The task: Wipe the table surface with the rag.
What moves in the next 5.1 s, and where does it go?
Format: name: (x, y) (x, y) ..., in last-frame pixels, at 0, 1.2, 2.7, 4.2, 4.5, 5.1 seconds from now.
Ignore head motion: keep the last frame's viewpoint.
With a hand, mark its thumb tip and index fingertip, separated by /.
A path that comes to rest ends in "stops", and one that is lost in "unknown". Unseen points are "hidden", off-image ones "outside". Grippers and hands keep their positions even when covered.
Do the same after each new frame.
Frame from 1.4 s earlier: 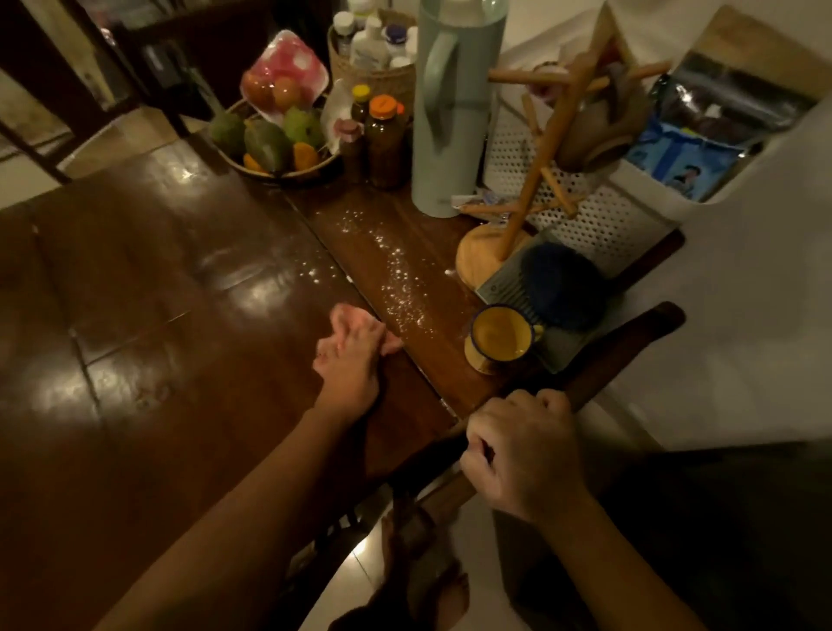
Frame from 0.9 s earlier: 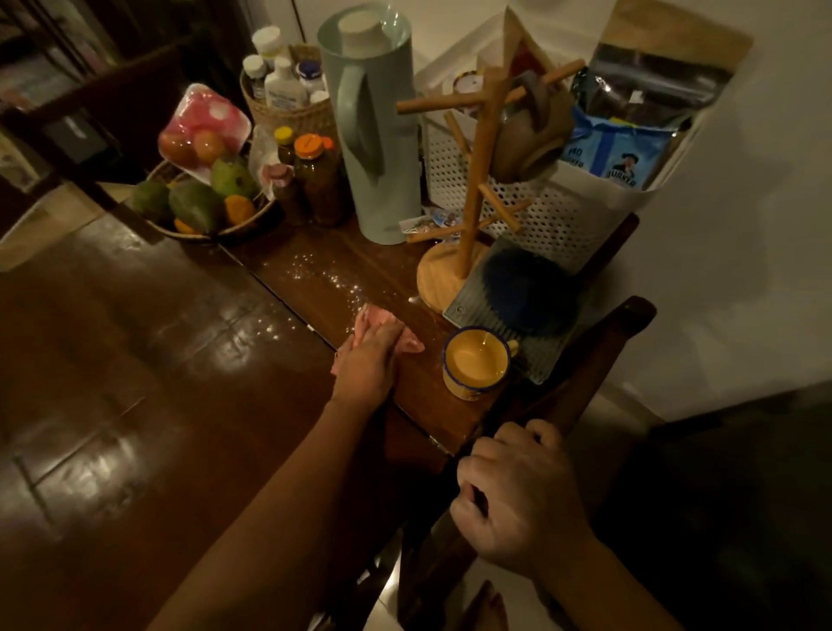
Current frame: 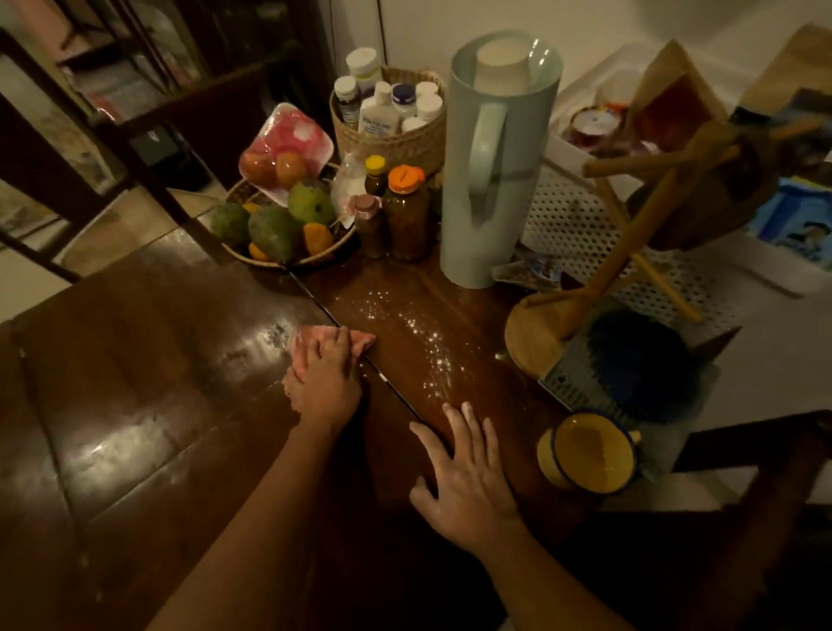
pink rag: (325, 351) (400, 297) (476, 332) (362, 299) (283, 292) (330, 307)
left hand: (355, 354)/(342, 323) (405, 320)/(426, 286) (483, 364)/(510, 343) (351, 325)/(380, 298) (289, 307)/(296, 286) (339, 331)/(357, 304)
right hand: (419, 487)/(418, 427) (421, 493)/(417, 432) (423, 479)/(422, 433) (432, 467)/(422, 423) stops

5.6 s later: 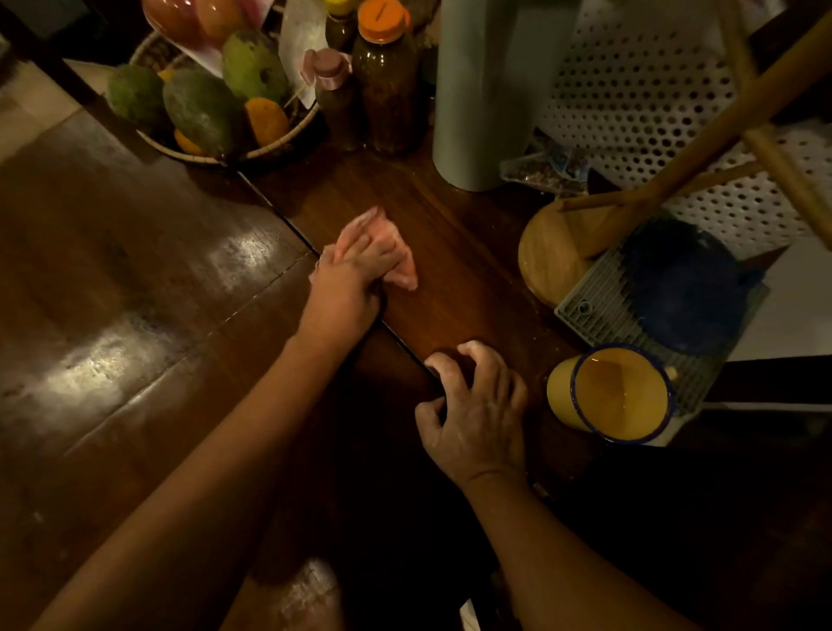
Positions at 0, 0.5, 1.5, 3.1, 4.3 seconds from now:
pink rag: (373, 250) (371, 264) (479, 309) outside outside
left hand: (365, 284)/(403, 244) (380, 300)/(404, 254) (473, 342)/(516, 309) outside outside
right hand: (439, 401)/(438, 363) (425, 412)/(427, 365) (598, 595)/(576, 537) outside outside

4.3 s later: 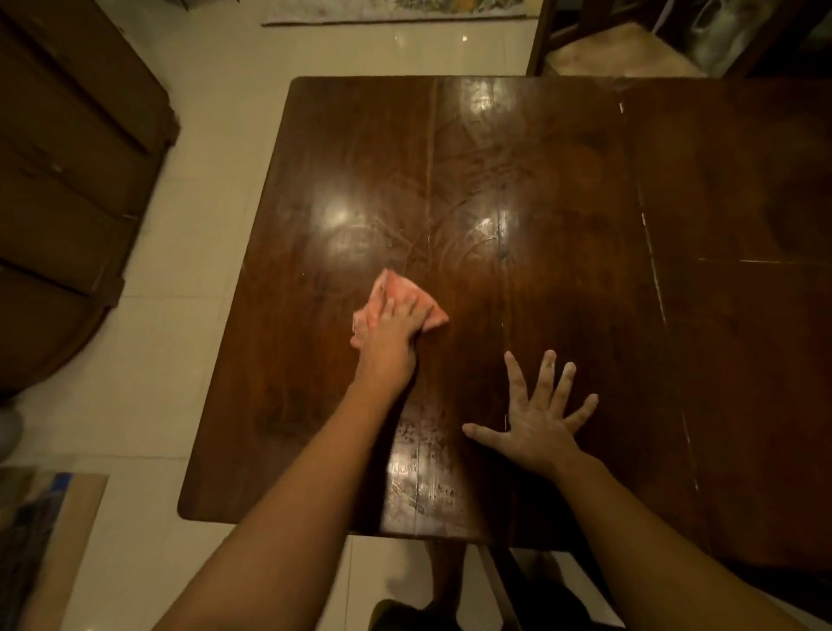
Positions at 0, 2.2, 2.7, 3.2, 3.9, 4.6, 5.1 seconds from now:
pink rag: (395, 307) hidden (266, 342) (278, 438) (370, 401) (650, 431) (536, 411)
right hand: (460, 428)/(509, 356) (352, 378)/(408, 323) (352, 432)/(400, 380) (382, 516)/(401, 464) (429, 513)/(441, 481) (581, 600)/(607, 583) (586, 605)/(606, 590)

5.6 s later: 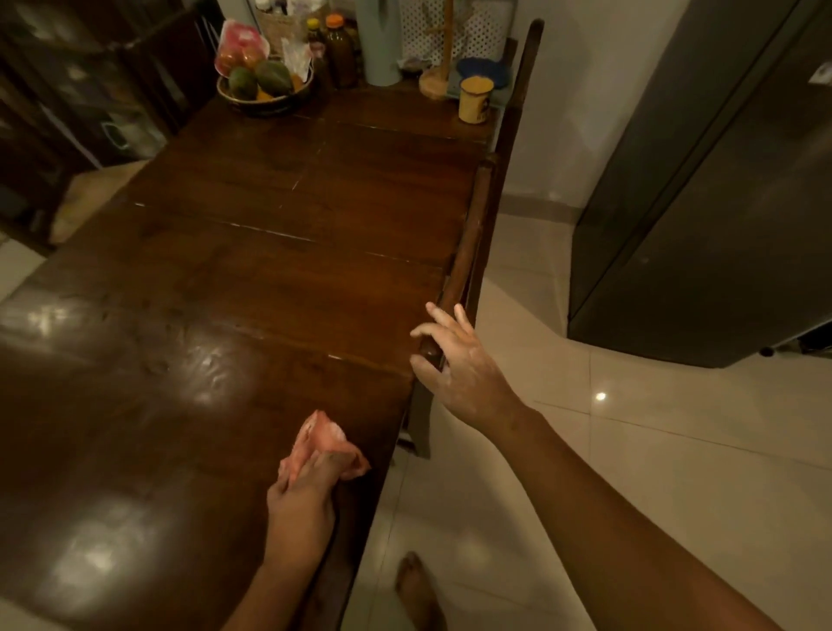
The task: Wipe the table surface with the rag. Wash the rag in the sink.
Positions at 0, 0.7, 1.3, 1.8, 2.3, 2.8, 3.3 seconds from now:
pink rag: (321, 450) outside outside hidden hidden hidden hidden
left hand: (326, 488)/(357, 455) outside unknown
right hand: (415, 359)/(410, 334) outside unknown

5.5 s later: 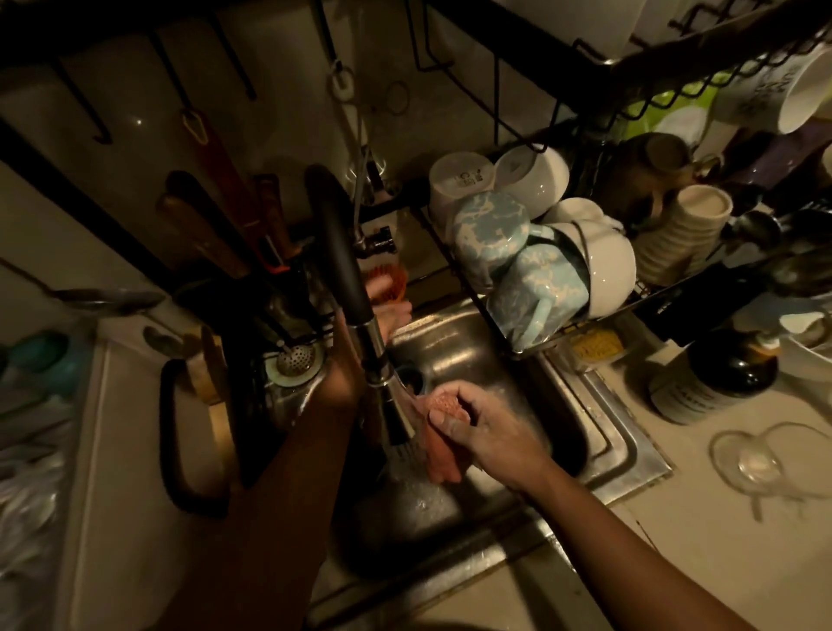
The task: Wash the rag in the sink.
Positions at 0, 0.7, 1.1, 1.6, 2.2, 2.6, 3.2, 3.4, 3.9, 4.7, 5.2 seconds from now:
pink rag: (446, 436) (407, 484) (389, 485) (418, 488) (415, 476) (426, 468) (423, 470) (426, 464) (432, 460) (428, 460) (426, 463)
left hand: (371, 321)/(388, 314) (388, 463)/(389, 457) (376, 459)/(380, 458) (396, 452)/(403, 436) (395, 459)/(399, 422) (438, 496)/(427, 459) (393, 457)/(402, 444) (402, 457)/(407, 452) (415, 450)/(411, 434) (397, 465)/(405, 451) (421, 464)/(421, 452)
right hand: (433, 412)/(430, 403) (413, 467)/(411, 461) (394, 458)/(382, 458) (404, 483)/(421, 468) (440, 430)/(415, 434) (428, 457)/(413, 453) (424, 467)/(413, 448) (439, 480)/(430, 461) (458, 430)/(418, 447) (429, 462)/(425, 463) (432, 437)/(432, 443)

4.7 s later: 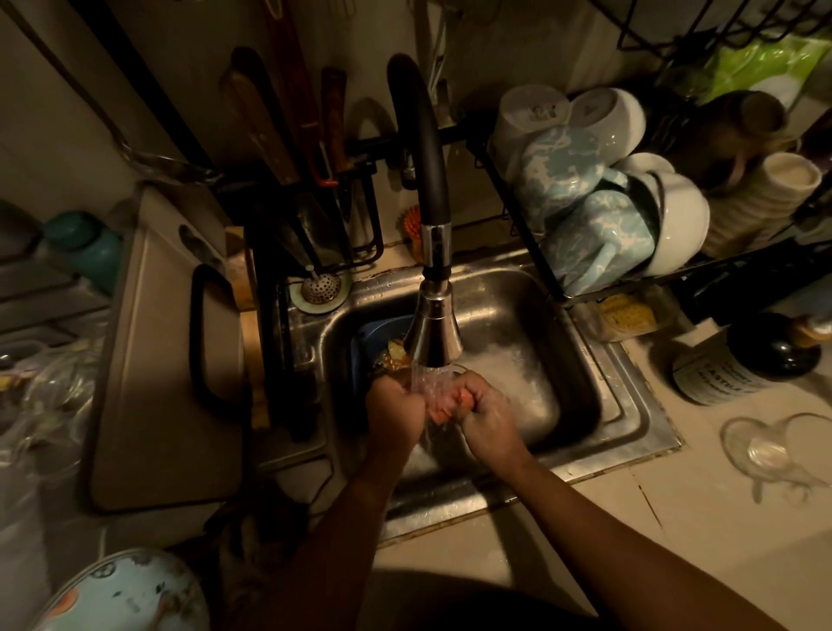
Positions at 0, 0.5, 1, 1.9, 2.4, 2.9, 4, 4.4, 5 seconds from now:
left hand: (414, 400)/(423, 389) (440, 401)/(441, 390) (417, 383)/(427, 374) (405, 389)/(410, 372) (439, 403)/(435, 381) (453, 401)/(452, 385) (435, 380)/(437, 366) (445, 394)/(447, 374) (428, 385)/(439, 381)
right hand: (447, 401)/(445, 400) (457, 376)/(454, 382) (440, 386)/(444, 397) (458, 404)/(452, 390) (458, 393)/(457, 392) (453, 378)/(459, 378) (436, 385)/(431, 384) (446, 386)/(441, 390) (454, 391)/(435, 392)

